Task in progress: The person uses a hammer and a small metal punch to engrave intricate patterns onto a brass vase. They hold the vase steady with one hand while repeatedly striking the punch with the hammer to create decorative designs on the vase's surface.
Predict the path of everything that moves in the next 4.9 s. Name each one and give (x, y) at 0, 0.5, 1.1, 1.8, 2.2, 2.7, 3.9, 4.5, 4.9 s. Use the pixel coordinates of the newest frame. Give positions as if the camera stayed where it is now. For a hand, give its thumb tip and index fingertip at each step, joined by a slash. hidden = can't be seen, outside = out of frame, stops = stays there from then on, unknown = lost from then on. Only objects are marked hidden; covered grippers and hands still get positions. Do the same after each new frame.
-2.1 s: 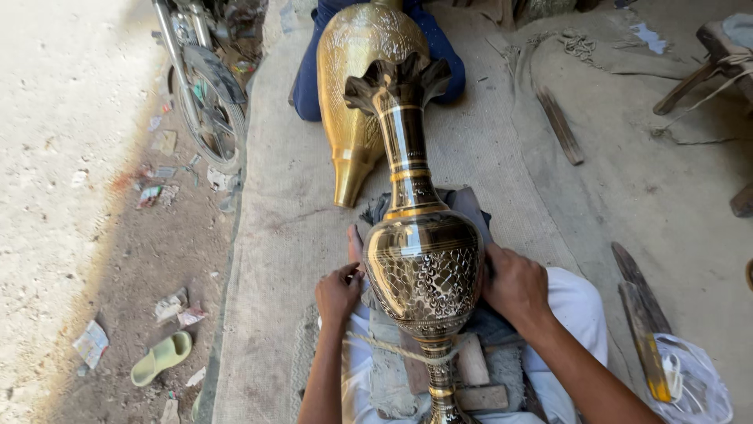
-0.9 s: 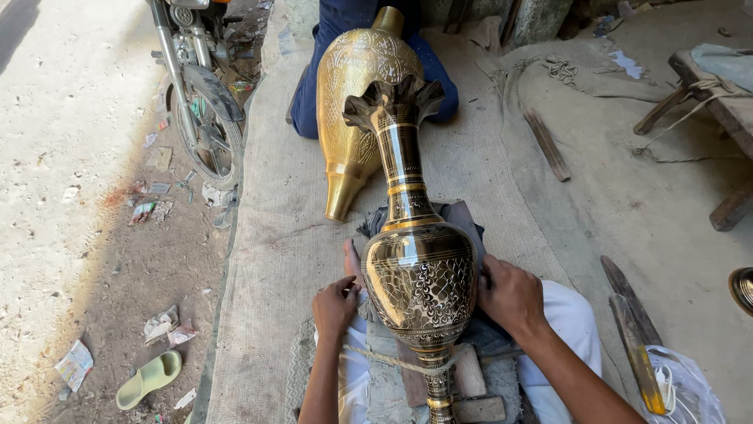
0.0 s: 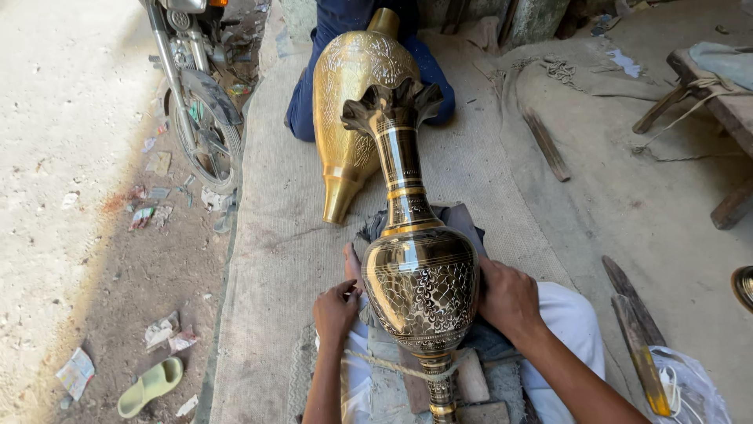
right hand: (478, 283)/(479, 263) (475, 284)/(477, 266) (476, 281)/(479, 269) (477, 282)/(480, 265) (483, 288)/(484, 276) stops

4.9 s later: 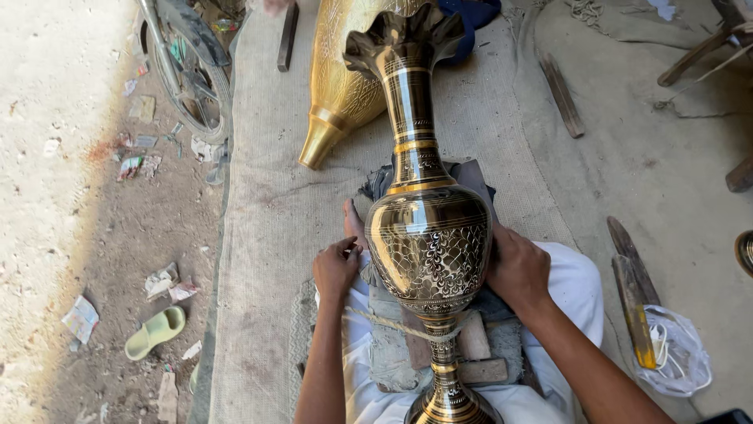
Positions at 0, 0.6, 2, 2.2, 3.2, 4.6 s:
left hand: (359, 246)/(354, 235) (360, 245)/(354, 234) (361, 246)/(356, 235) (361, 245)/(356, 235) (361, 245)/(356, 235) (456, 355)/(460, 327)
right hand: (488, 252)/(492, 233) (488, 251)/(493, 236) (489, 254)/(494, 232) (493, 252)/(498, 237) (490, 253)/(494, 234) (518, 387)/(512, 369)

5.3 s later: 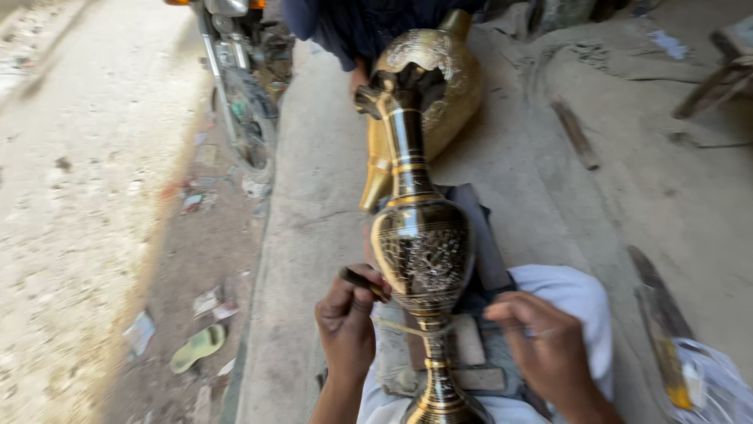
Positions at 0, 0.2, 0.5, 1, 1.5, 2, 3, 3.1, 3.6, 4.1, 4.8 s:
small metal punch: (362, 283) (322, 267) (328, 264) (331, 262) (313, 268) (329, 258) (321, 256) (329, 244) (352, 248) (366, 233) (396, 214)
wooden hammer stick: (530, 387) (530, 387) (530, 387) (530, 387) (530, 387) (530, 387) (532, 385) (530, 385) (546, 333) (564, 338) (517, 264)
gray rectangular sharpening stone: (484, 239) (484, 239) (484, 239) (480, 236) (613, 267) (640, 390) stops
left hand: (366, 290)/(378, 278) (322, 274)/(326, 256) (325, 271)/(328, 253) (337, 273)/(332, 254) (321, 277)/(317, 261) (336, 270)/(329, 252) (333, 269)/(324, 249) (340, 260)/(331, 238) (361, 258)/(351, 234) (377, 251)/(368, 223) (410, 232)/(396, 199)
right hand: (498, 305)/(494, 303) (687, 335)/(589, 292) (671, 300)/(589, 287) (475, 278)/(494, 245) (601, 293)/(639, 291) (617, 406)/(661, 419) (514, 313)/(512, 320) (510, 318)/(510, 322) (541, 307)/(538, 307) (548, 365)/(542, 355) (499, 310)/(510, 288)

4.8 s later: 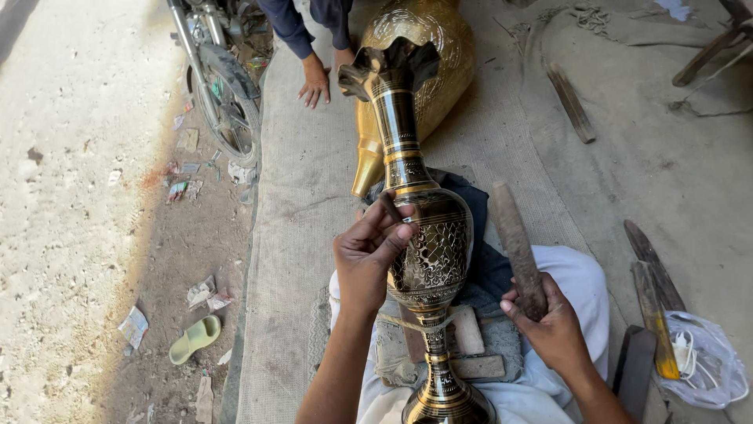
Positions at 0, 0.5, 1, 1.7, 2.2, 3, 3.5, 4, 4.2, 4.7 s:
small metal punch: (392, 210) (406, 213) (446, 228) (441, 236) (436, 235) (438, 232) (439, 230) (442, 229) (442, 229) hidden
wooden hammer stick: (519, 252) (553, 252) (504, 247) (558, 202) (517, 190) (535, 212) (513, 179) (581, 133) (509, 179) (512, 234)
left hand: (408, 229)/(391, 193) (420, 231)/(406, 196) (438, 250)/(445, 215) (440, 245)/(440, 219) (434, 249)/(437, 223) (440, 241)/(439, 220) (441, 244)/(438, 217) (438, 243)/(440, 216) (440, 246)/(443, 216) (430, 248)/(449, 228)
right hand: (502, 302)/(513, 279) (524, 288)/(531, 265) (532, 291)/(535, 248) (568, 209)/(548, 189) (544, 208)/(538, 182) (540, 229)/(526, 191) (528, 214)/(533, 196) (536, 188)/(547, 164) (533, 212)/(523, 179) (549, 245)/(544, 229)

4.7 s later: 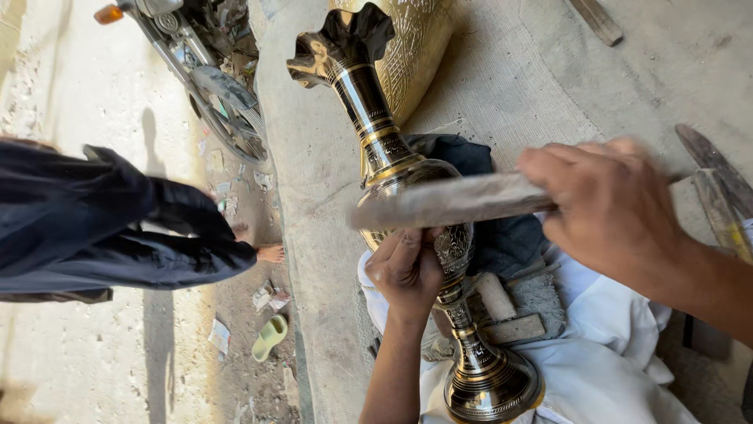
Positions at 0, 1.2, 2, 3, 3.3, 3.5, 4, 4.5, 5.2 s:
wooden hammer stick: (500, 197) (505, 165) (487, 154) (499, 140) (397, 116) (393, 150) (464, 139) (380, 128) (445, 144)
left hand: (419, 231)/(427, 210) (423, 217)/(420, 194) (423, 210)/(414, 192) (419, 209)/(403, 190) (419, 211)/(401, 193) (417, 211)/(400, 193) (412, 212)/(393, 191) (415, 210)/(393, 188) (413, 212)/(397, 184)
right hand: (546, 198)/(536, 183) (525, 150)/(512, 152) (493, 141)/(490, 144) (491, 127)/(479, 125) (491, 144)/(477, 122) (487, 151)/(472, 140) (475, 124)/(467, 130) (486, 131)/(458, 113) (508, 166)/(496, 141)

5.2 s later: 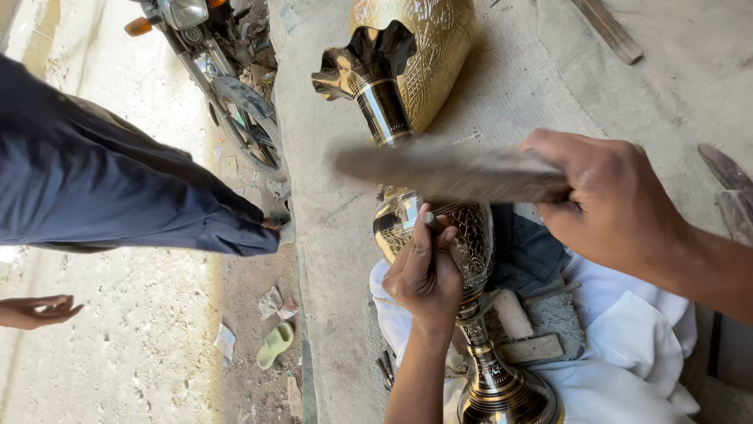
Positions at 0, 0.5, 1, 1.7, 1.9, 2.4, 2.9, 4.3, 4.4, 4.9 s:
small metal punch: (431, 220) (436, 207) (437, 213) (435, 212) (435, 212) (434, 211) (435, 204) (444, 203) (445, 199) (425, 206)
wooden hammer stick: (471, 172) (546, 180) (463, 126) (536, 169) (534, 171) (496, 174) (469, 141) (494, 104) (529, 166) (529, 165)
left hand: (435, 233)/(423, 207) (439, 223)/(429, 192) (441, 221)/(431, 195) (438, 223)/(428, 198) (437, 222)/(434, 200) (436, 223)/(430, 199) (434, 230)/(430, 193) (439, 224)/(442, 192) (437, 226)/(438, 190) (433, 222)/(423, 194)
right hand: (530, 195)/(519, 172) (566, 181)/(544, 159) (549, 151)/(534, 126) (550, 179)/(534, 148) (547, 175)/(531, 143) (540, 181)/(521, 163) (532, 171)/(521, 140) (525, 177)/(530, 150) (556, 191)/(549, 166) (573, 183)/(544, 142)

